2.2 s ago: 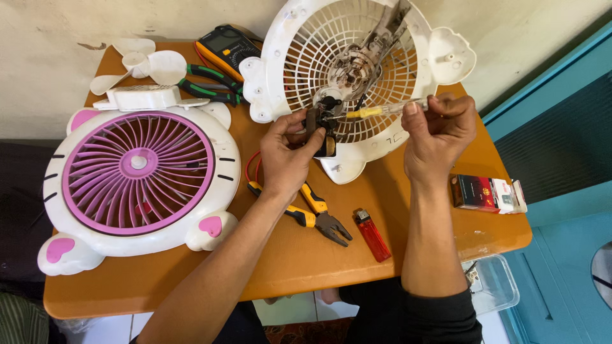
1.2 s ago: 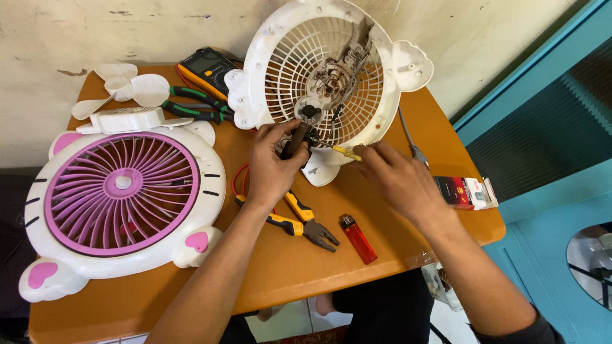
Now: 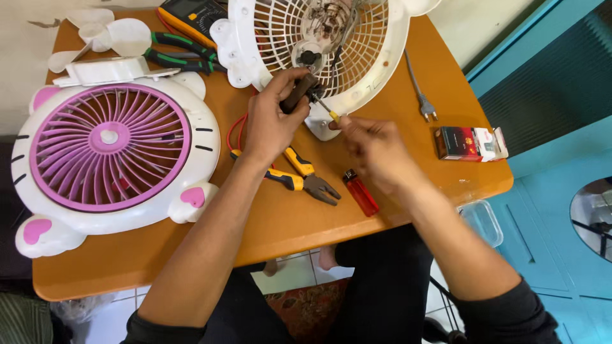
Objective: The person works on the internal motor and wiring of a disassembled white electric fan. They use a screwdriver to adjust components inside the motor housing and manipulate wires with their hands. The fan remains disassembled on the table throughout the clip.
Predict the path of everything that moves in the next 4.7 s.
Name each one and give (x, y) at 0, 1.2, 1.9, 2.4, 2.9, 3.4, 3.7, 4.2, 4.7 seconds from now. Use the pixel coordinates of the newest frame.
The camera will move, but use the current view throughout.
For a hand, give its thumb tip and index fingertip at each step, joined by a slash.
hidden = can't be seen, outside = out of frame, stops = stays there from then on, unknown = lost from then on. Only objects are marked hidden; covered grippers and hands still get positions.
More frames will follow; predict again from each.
yellow and clear screwdriver: (333, 116) (343, 126) (346, 126) (333, 116) (336, 114) (332, 114) (341, 121) (339, 119) (332, 112)
right hand: (341, 124)/(330, 134) (348, 114)/(343, 123) (339, 128)/(347, 118) (344, 114)/(339, 129) (342, 115)/(336, 124) (338, 116)/(337, 127) (342, 130)/(349, 124) (345, 112)/(342, 123) (334, 121)/(340, 121)

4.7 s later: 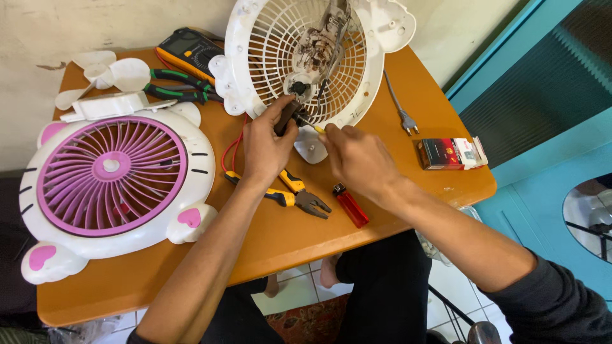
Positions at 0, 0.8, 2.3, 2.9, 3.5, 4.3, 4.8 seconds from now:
yellow and clear screwdriver: (319, 130) (314, 127) (315, 126) (319, 126) (332, 137) (376, 118) (370, 145)
right hand: (321, 138)/(327, 138) (315, 129)/(319, 130) (327, 146)/(330, 132) (334, 139)/(329, 122) (314, 149)/(324, 129) (373, 128)/(373, 111) (370, 154)/(373, 131)

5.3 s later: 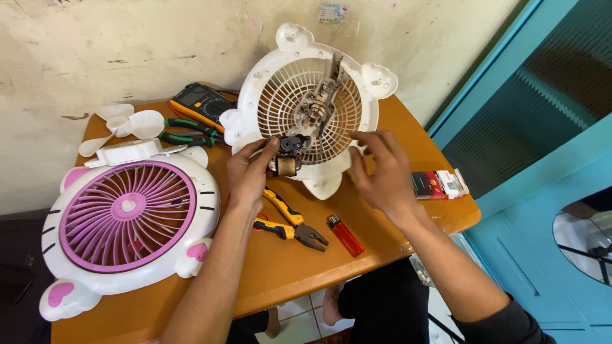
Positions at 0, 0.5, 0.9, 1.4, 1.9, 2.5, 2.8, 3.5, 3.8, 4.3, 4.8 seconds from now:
dark fan motor with copper coil: (287, 156) (280, 152) (282, 146) (297, 148) (308, 144) (316, 140) (325, 132) (329, 137) (326, 134) (323, 136) (321, 133)
white rear fan grille housing: (310, 111) (316, 117) (321, 120) (314, 124) (312, 131) (319, 132) (322, 127) (316, 134) (317, 130) (315, 132) (310, 134)
left hand: (275, 144)/(273, 140) (258, 145)/(262, 133) (257, 146)/(269, 137) (277, 144)/(281, 122) (286, 140)/(292, 130) (296, 149)/(292, 132) (316, 155)/(302, 126) (321, 169)/(305, 132) (315, 163)/(302, 126) (290, 153)/(296, 128) (290, 150)/(293, 131)
right hand: (353, 151)/(353, 135) (315, 187)/(318, 157) (311, 200)/(311, 173) (312, 207)/(304, 179) (304, 192)/(312, 187) (318, 156)/(317, 141) (332, 144)/(329, 132) (339, 141)/(344, 129) (333, 142)/(340, 128) stops

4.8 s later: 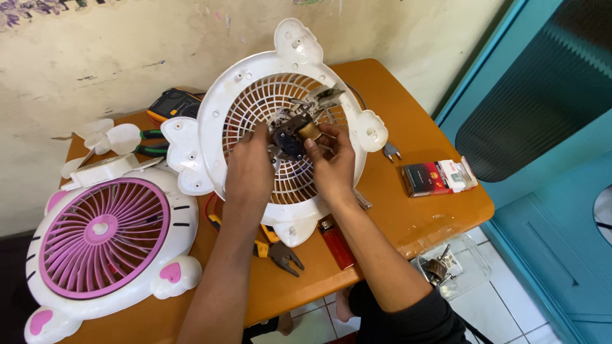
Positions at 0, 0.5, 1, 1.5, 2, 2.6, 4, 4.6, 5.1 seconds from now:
dark fan motor with copper coil: (295, 135) (285, 136) (278, 139) (277, 140) (277, 140) (278, 143) (290, 139) (276, 141) (274, 139)
left hand: (260, 157)/(264, 136) (263, 168)/(264, 150) (259, 173)/(258, 142) (244, 174)/(254, 135) (240, 174)/(258, 138) (245, 172)/(254, 145) (240, 182)/(257, 163) (255, 176)/(253, 146) (247, 180)/(252, 143)
right hand: (308, 144)/(318, 128) (305, 142)/(311, 132) (291, 150)/(304, 133) (291, 153)/(301, 133) (290, 153)/(301, 134) (275, 167)/(302, 128) (284, 164)/(310, 119) (278, 168)/(293, 120) (284, 166)/(290, 123)

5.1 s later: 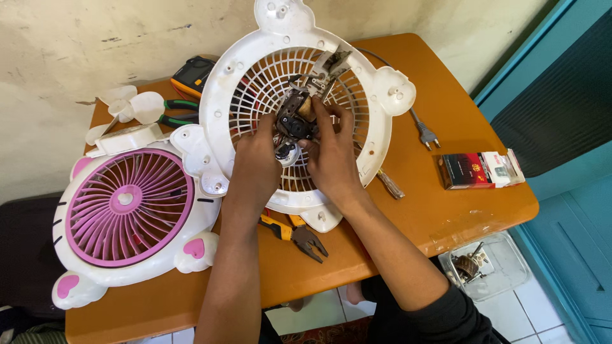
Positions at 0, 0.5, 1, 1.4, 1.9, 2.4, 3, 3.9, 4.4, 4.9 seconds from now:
dark fan motor with copper coil: (297, 115) (297, 117) (301, 114) (300, 112) (302, 113) (306, 119) (304, 113) (308, 115) stops
left hand: (267, 156)/(274, 118) (277, 149)/(276, 118) (297, 140)/(279, 122) (309, 138)/(277, 117) (311, 147)/(276, 92) (314, 152)/(280, 104) (319, 142)/(279, 93) (327, 144)/(283, 97) (332, 142)/(288, 95) (322, 130)/(295, 96)
right hand: (307, 143)/(317, 98) (302, 143)/(315, 97) (300, 145)/(322, 99) (310, 145)/(319, 102) (321, 148)/(323, 99) (438, 35)/(443, 24) (373, 64)/(363, 56) (389, 59)/(346, 61) (433, 40)/(352, 39) (385, 114)/(350, 41)

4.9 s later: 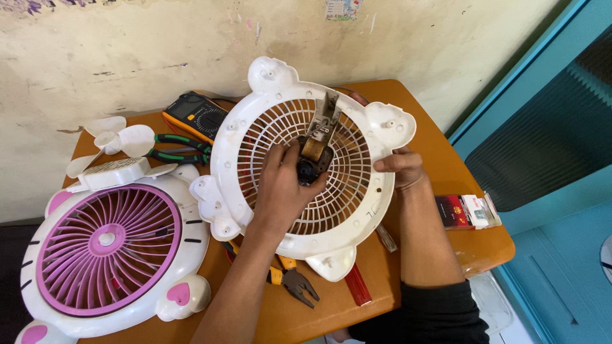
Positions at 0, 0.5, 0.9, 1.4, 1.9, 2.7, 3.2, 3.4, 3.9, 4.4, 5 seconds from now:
dark fan motor with copper coil: (312, 160) (310, 156) (310, 157) (307, 157) (307, 163) (306, 173) (309, 168) (308, 170) (315, 170) stops
left hand: (322, 177)/(297, 143) (326, 174)/(293, 135) (329, 182)/(286, 136) (284, 179)/(289, 153) (285, 184)/(293, 160) (298, 175)/(307, 156) (298, 176)/(306, 158) (295, 179)/(309, 158) (303, 198)/(286, 195) outside/(348, 341) outside/(465, 338)
right hand: (388, 170)/(353, 99) (385, 144)/(373, 90) (330, 154)/(331, 140) (306, 176)/(322, 139) (306, 177)/(316, 148) (328, 174)/(317, 153) (343, 152)/(332, 135) (348, 126)/(335, 121) (367, 192)/(370, 184) (394, 323)/(393, 314) (513, 325)/(515, 315)

